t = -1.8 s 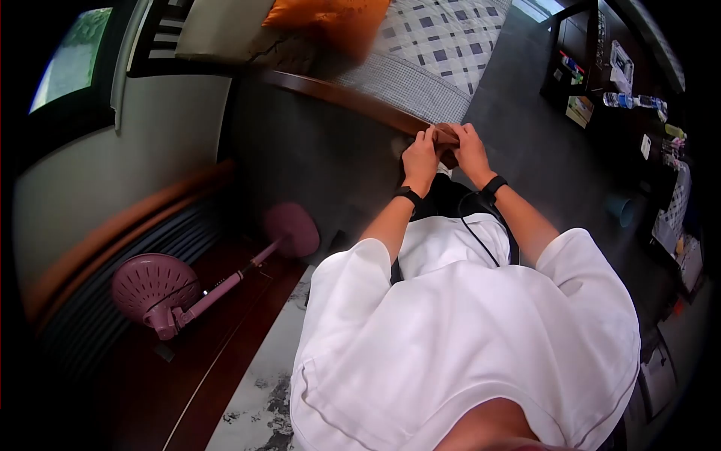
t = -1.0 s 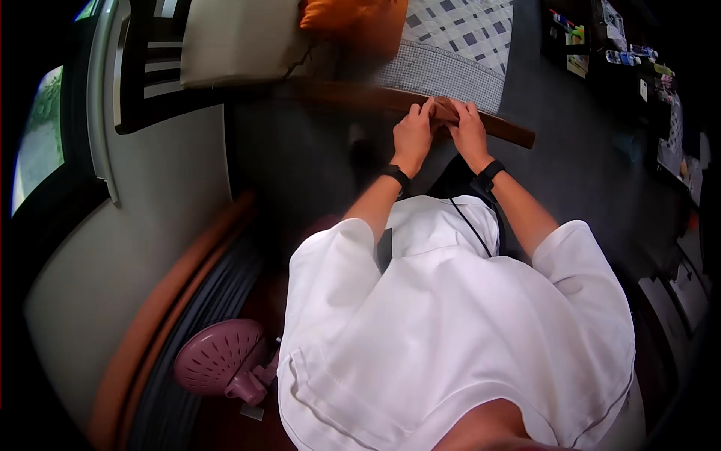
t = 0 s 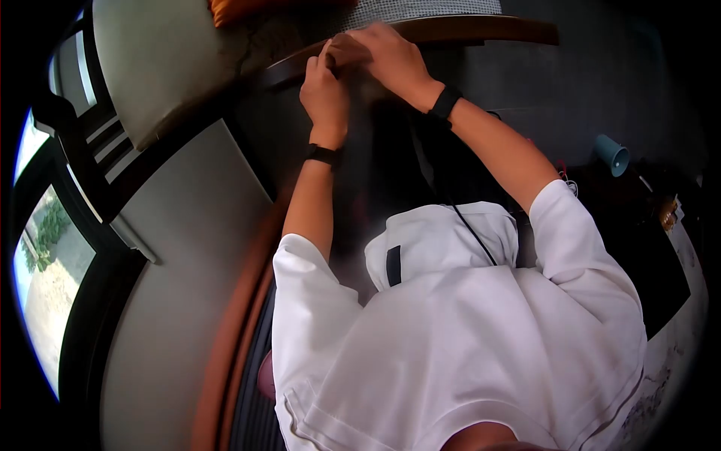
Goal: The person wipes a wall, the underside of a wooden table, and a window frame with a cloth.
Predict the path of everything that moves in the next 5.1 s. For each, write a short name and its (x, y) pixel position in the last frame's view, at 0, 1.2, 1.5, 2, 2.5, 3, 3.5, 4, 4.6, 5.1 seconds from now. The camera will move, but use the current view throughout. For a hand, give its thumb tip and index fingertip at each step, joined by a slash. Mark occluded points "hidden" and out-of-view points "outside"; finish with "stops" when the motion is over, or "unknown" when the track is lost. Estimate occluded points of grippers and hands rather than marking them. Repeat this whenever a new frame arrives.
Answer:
brown cleaning cloth: (347, 53) (325, 81) (347, 80) (392, 63) (326, 80) (381, 64) (363, 70) (430, 53) (426, 52) (386, 65)
left hand: (347, 65)/(332, 41) (316, 76)/(296, 66) (337, 69)/(320, 67) (375, 57)/(382, 55) (325, 76)/(307, 74) (365, 63)/(368, 58) (350, 70)/(352, 62) (411, 54)/(419, 51) (408, 57)/(413, 49) (364, 67)/(363, 61)
right hand: (362, 58)/(351, 35) (327, 73)/(320, 68) (347, 73)/(346, 76) (384, 54)/(396, 52) (334, 73)/(328, 68) (374, 58)/(388, 55) (369, 64)/(370, 56) (426, 48)/(434, 47) (422, 49)/(429, 48) (387, 56)/(393, 54)

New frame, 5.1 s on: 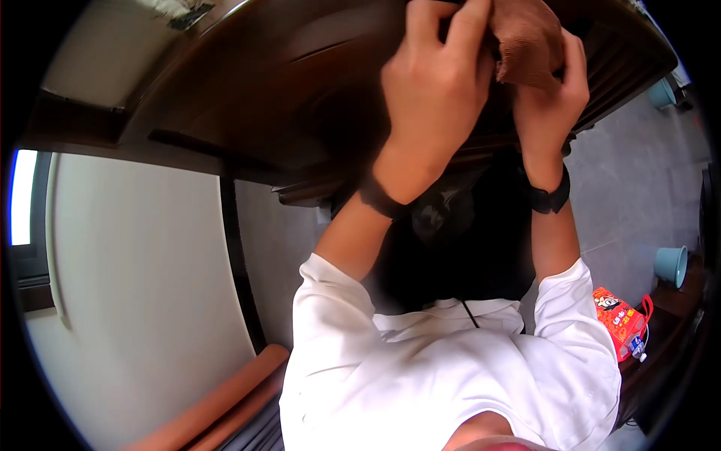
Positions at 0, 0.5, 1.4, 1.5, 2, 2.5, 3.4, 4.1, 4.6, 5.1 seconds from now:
brown cleaning cloth: (526, 41) (236, 128) (277, 183) (284, 184) (339, 174) (440, 152) (517, 109) (450, 93) (463, 123) (316, 115)
left hand: (475, 43)/outside (238, 134)/(215, 115) (282, 180)/(280, 185) (290, 182)/(286, 187) (334, 173)/(332, 177) (434, 157)/(435, 155) (486, 111)/(501, 82) (434, 94)/(431, 58) (439, 130)/(444, 100) (319, 117)/(335, 103)
right hand: (516, 45)/(537, 17) (264, 116)/(232, 88) (291, 183)/(280, 171) (299, 185)/(291, 175) (355, 187)/(353, 175) (451, 165)/(453, 158) (521, 123)/(535, 90) (467, 100)/(485, 55) (476, 126)/(483, 98) (345, 117)/(333, 73)

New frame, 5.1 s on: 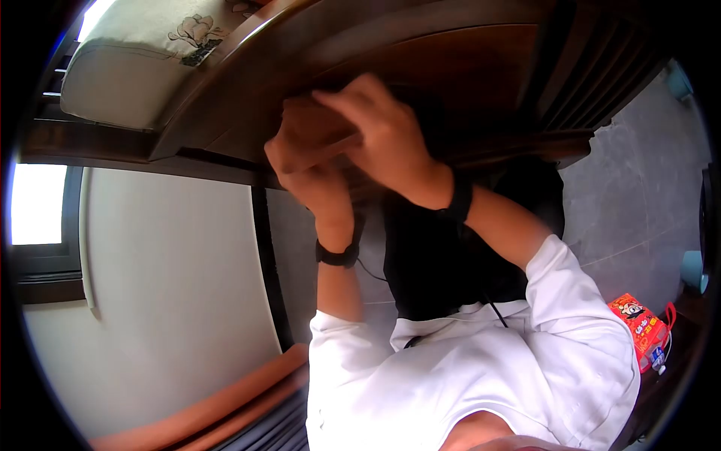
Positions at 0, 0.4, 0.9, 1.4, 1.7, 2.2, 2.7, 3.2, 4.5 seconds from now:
brown cleaning cloth: (315, 133) (473, 108) (313, 163) outside (252, 37) (386, 27) outside hidden hidden
left hand: (321, 133)/(332, 121) (439, 118)/(439, 83) (324, 165)/(304, 152) (365, 23)/outside (288, 53)/(266, 45) (291, 0)/outside outside unknown
right hand: (341, 132)/(322, 96) (475, 114)/(480, 87) (334, 163)/(307, 137) (412, 11)/outside (303, 16)/outside outside outside unknown

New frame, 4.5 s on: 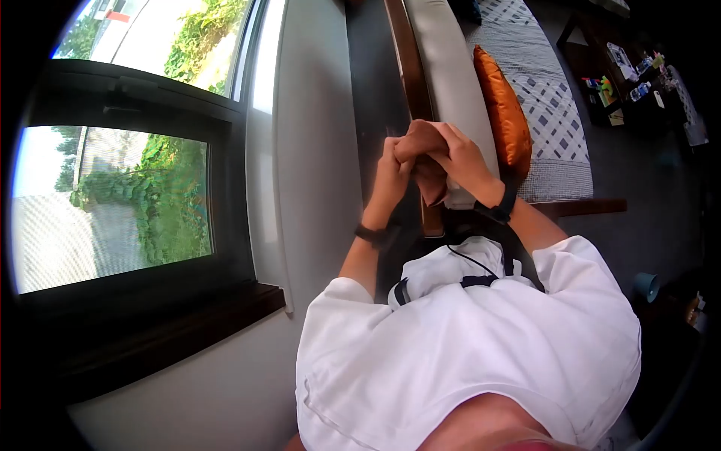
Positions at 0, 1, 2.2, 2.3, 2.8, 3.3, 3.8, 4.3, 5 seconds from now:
brown cleaning cloth: (421, 149) (433, 229) (411, 50) (412, 54) (418, 94) (394, 2) outside outside (256, 52)
left hand: (413, 151)/(407, 141) (422, 233)/(426, 209) (403, 61)/(408, 52) (404, 64)/(410, 55) (406, 97)/(411, 81) (388, 5)/(390, 1) outside outside (256, 51)/(252, 54)
right hand: (433, 149)/(428, 123) (433, 239)/(450, 215) (414, 67)/(433, 46) (412, 69)/(433, 49) (419, 107)/(441, 85) (399, 6)/outside outside outside (260, 50)/(247, 55)

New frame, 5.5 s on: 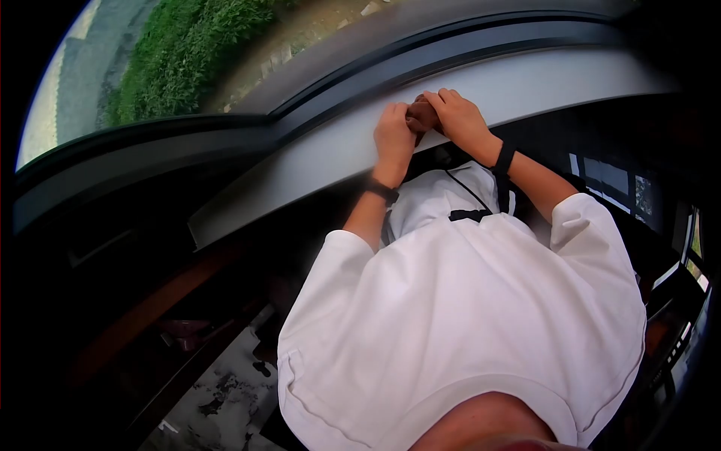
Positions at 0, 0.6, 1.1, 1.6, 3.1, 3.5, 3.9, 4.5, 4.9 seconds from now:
brown cleaning cloth: (421, 116) (339, 157) (352, 140) (308, 174) (333, 120) (323, 133) (281, 181) (191, 199) (235, 154)
left hand: (410, 120)/(408, 113) (336, 161)/(332, 155) (348, 144)/(341, 136) (304, 176)/(300, 170) (322, 127)/(317, 112) (316, 143)/(308, 127) (278, 187)/(272, 177) (199, 200)/(159, 202) (238, 157)/(206, 151)
right hand: (437, 120)/(425, 94) (356, 152)/(343, 139) (364, 144)/(352, 125) (323, 172)/(308, 157) (352, 120)/(330, 100) (341, 133)/(322, 112) (299, 179)/(275, 166) (218, 178)/(163, 185) (256, 137)/(219, 130)

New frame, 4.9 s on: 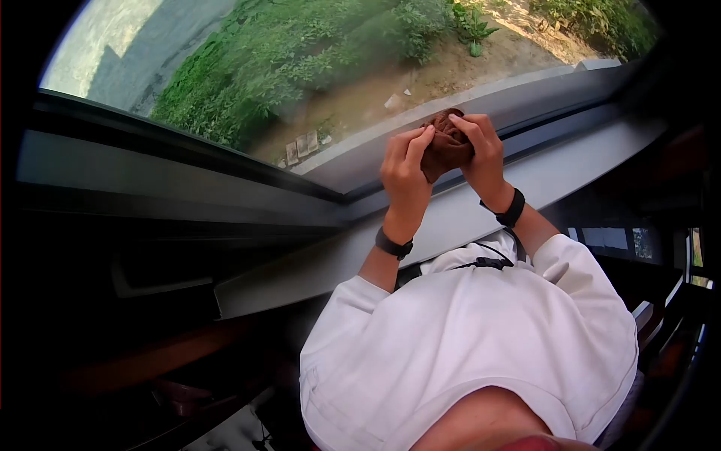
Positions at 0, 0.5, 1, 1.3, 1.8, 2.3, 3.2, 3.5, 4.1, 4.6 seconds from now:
brown cleaning cloth: (446, 144) (405, 166) (443, 134) (468, 153) (403, 158) (396, 60) (511, 41) (580, 54) (557, 75) (609, 65)
left hand: (437, 152)/(433, 128) (395, 171)/(385, 154) (419, 144)/(426, 116) (446, 155)/(452, 135) (380, 165)/(376, 141) (363, 53)/(352, 25) (491, 36)/(489, 15) (564, 49)/(570, 31) (544, 75)/(543, 58) (599, 60)/(608, 46)
right hand: (455, 140)/(453, 116) (417, 162)/(404, 138) (450, 133)/(449, 104) (467, 146)/(469, 125) (418, 152)/(400, 128) (404, 43)/(394, 0) (506, 39)/(522, 4) (572, 51)/(586, 27) (559, 81)/(568, 50) (601, 63)/(612, 46)

